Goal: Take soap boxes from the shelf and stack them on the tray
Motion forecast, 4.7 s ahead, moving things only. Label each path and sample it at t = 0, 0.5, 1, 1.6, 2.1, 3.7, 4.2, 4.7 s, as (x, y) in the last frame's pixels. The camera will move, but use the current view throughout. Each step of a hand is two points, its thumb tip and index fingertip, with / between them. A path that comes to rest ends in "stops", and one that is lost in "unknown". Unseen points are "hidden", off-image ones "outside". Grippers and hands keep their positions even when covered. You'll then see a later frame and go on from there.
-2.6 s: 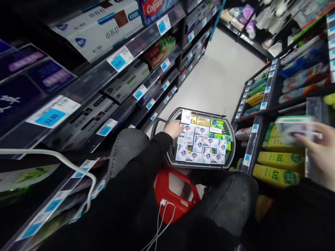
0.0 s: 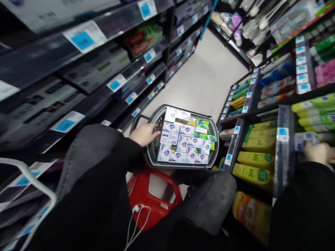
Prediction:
white soap box with barcode: (306, 142) (212, 123) (193, 121) stops
white and green soap box: hidden hidden hidden hidden hidden hidden (216, 133) (201, 132)
left hand: (157, 132)/(156, 126) (162, 130)/(159, 124) (161, 131)/(159, 124) (166, 118)/(166, 116) (166, 120)/(165, 115) (159, 137)/(159, 131) stops
right hand: (299, 136)/(317, 135) (214, 124)/(215, 126) (194, 123)/(195, 123) stops

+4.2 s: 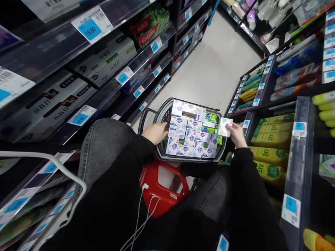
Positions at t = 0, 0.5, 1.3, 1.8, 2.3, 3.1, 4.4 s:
white and green soap box: (225, 127) (209, 126) (209, 123) (205, 124) (206, 124) (207, 126) (205, 122)
left hand: (167, 131)/(166, 125) (167, 132)/(166, 126) (166, 133)/(165, 127) (175, 112)/(169, 108) (179, 115)/(173, 109) (177, 114)/(173, 110) (179, 117)/(173, 111)
right hand: (228, 125)/(229, 123) (209, 123)/(210, 122) (205, 119)/(209, 115) (202, 115)/(203, 114) (204, 114)/(205, 113) (204, 121)/(209, 119) (199, 114)/(203, 111)

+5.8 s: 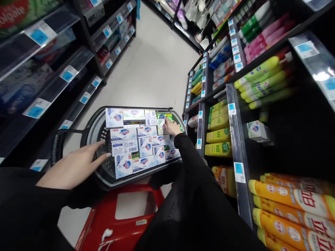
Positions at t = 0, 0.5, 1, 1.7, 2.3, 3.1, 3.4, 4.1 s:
white and green soap box: (257, 131) (255, 129) (257, 127) (164, 115) stops
left hand: (106, 152)/(105, 138) (100, 160)/(97, 150) (99, 164)/(93, 156) (89, 168)/(82, 158) (94, 167)/(88, 157) (98, 134)/(91, 129) (111, 124)/(106, 115) (114, 129)/(105, 115)
right hand: (162, 122)/(164, 118) (250, 127)/(263, 127) (259, 128)/(271, 118) (165, 112)/(166, 112) (169, 112)/(172, 111) (163, 126)/(165, 126) (172, 117)/(174, 116) (166, 120)/(169, 116)

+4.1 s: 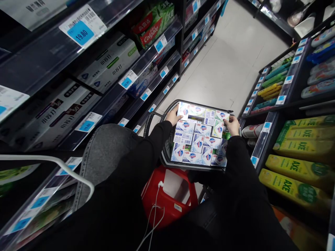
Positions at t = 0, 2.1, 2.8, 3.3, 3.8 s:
right hand: (224, 120)/(227, 117) (220, 122)/(225, 120) (244, 112)/(239, 110) outside outside

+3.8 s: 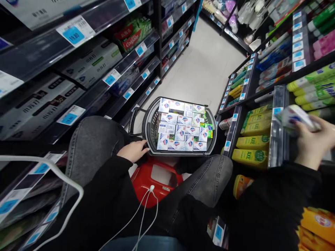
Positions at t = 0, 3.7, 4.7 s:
white and green soap box: (298, 120) (208, 114) (205, 114)
right hand: (277, 117)/(285, 111) (209, 117)/(208, 119) (204, 112)/(207, 111)

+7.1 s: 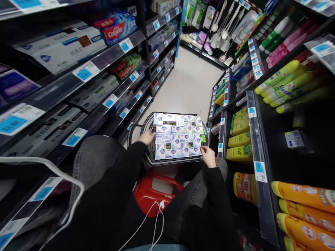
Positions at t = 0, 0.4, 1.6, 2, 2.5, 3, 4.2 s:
left hand: (154, 134)/(153, 133) (161, 121)/(155, 115) (167, 124)/(160, 114) (164, 125)/(154, 113) (170, 123)/(168, 113) unknown
right hand: (201, 148)/(200, 149) (197, 146)/(195, 147) (193, 147)/(191, 146) (193, 147)/(192, 147) (193, 147)/(193, 148) (193, 148)/(192, 148) (194, 155)/(195, 156)

